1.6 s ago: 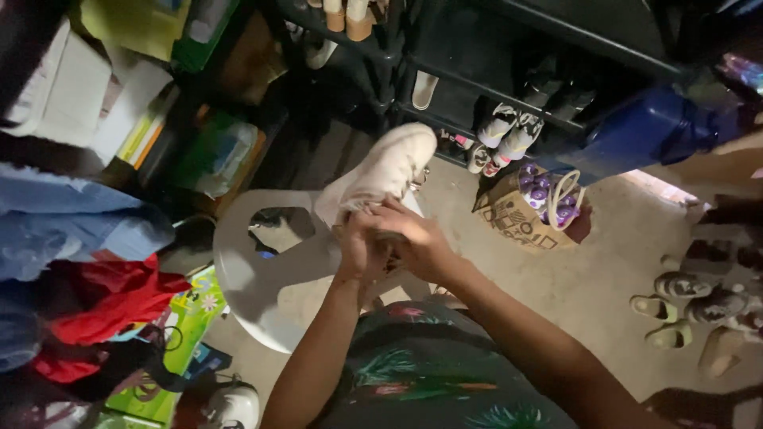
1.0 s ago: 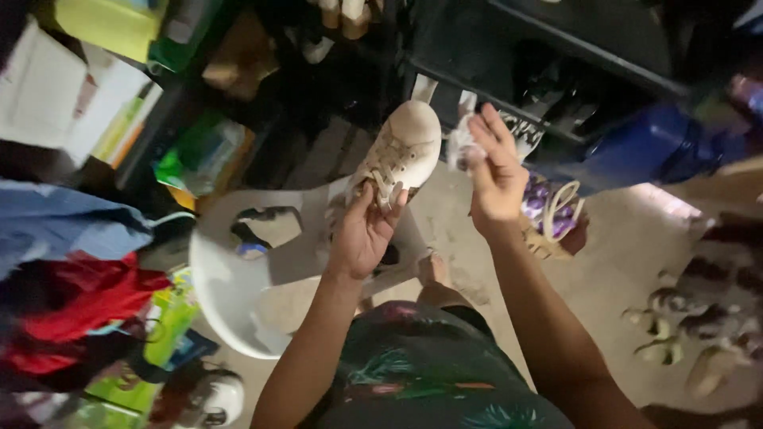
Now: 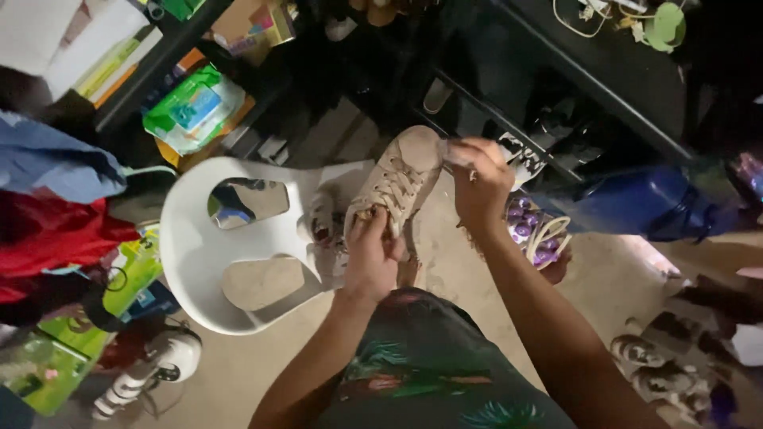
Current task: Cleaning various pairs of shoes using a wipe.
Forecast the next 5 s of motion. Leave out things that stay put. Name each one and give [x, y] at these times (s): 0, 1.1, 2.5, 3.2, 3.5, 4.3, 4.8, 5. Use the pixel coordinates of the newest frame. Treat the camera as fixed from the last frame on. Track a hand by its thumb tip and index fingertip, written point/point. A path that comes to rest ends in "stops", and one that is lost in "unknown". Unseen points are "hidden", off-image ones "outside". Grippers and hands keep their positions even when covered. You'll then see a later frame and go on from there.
white sneaker with gold accents: [395, 184] [385, 184] [392, 172] [409, 178] [406, 173] [393, 181] [416, 164] [423, 156]
crumpled white wipe: [451, 154] [463, 163] [477, 168] [493, 141] hidden hidden [481, 159] [424, 219]
left hand: [381, 215]/[388, 216] [395, 217]/[387, 196] [382, 189]/[391, 185] [373, 204]/[406, 182] [359, 199]/[409, 184] [404, 225]/[399, 194] [361, 188]/[387, 181] [369, 182]/[393, 174]
right hand: [451, 161]/[452, 158] [461, 163]/[453, 157] [480, 179]/[498, 134] [480, 165]/[486, 157] [441, 199]/[433, 192] [446, 180]/[438, 167] [480, 183]/[477, 176] [437, 220]/[434, 221]

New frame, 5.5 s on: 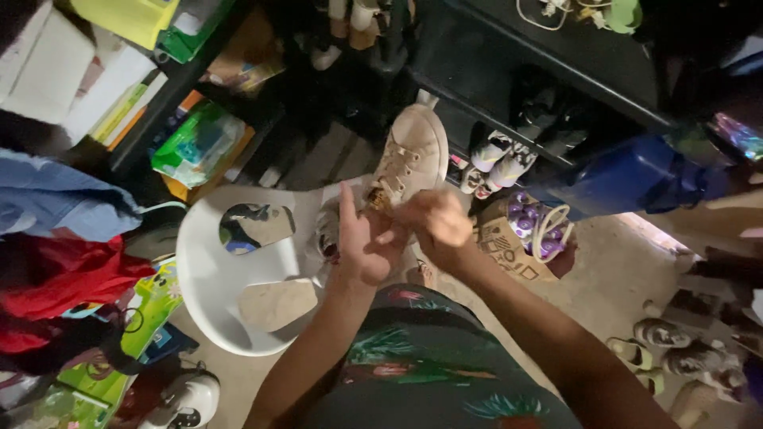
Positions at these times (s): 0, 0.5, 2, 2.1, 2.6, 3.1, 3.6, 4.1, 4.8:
white sneaker with gold accents: [409, 161] [419, 171] [391, 172] [388, 171] [382, 178] [373, 184] [361, 185] [386, 172] [392, 168]
crumpled white wipe: hidden hidden [442, 141] [433, 145] [459, 151] [461, 145] [381, 165] [425, 132] [452, 188]
left hand: [342, 183]/[394, 184] [354, 188]/[400, 187] [388, 197]/[385, 200] [385, 196]/[379, 190] [396, 202]/[375, 184] [404, 208]/[378, 185] [403, 224]/[397, 192] [387, 219]/[385, 210] [389, 173]/[384, 164]
right hand: [406, 206]/[403, 201] [461, 172]/[466, 157] [445, 149]/[445, 136] [442, 157]/[440, 142] [451, 147]/[454, 132] [451, 146]/[445, 130] [387, 169]/[377, 157] [446, 127]/[427, 115] [450, 185]/[455, 179]

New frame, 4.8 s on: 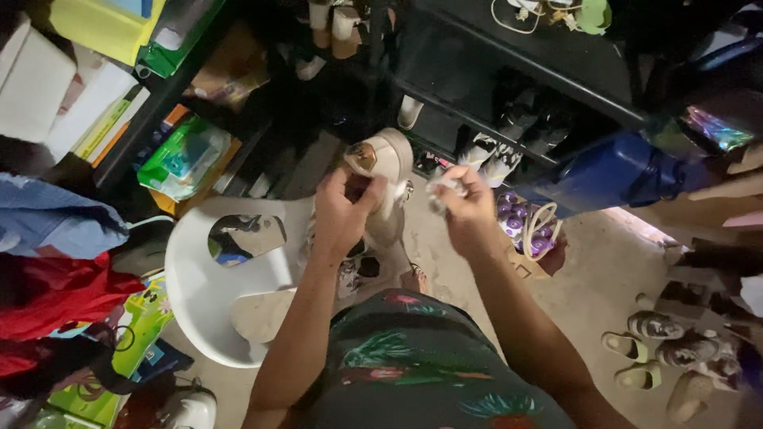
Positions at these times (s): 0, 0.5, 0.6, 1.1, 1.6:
white sneaker with gold accents: [383, 173] [382, 167] [382, 172] [397, 194] [379, 205]
crumpled white wipe: [444, 191] [391, 155] [396, 161] [393, 157] [432, 170]
left hand: [380, 177]/[375, 169] [389, 190]/[381, 174] [390, 195]/[381, 178] [406, 211]/[394, 184] [367, 174]/[364, 183]
right hand: [441, 187]/[446, 181] [411, 181]/[396, 165] [410, 181]/[394, 169] [408, 182]/[396, 168] [438, 175]/[428, 164]

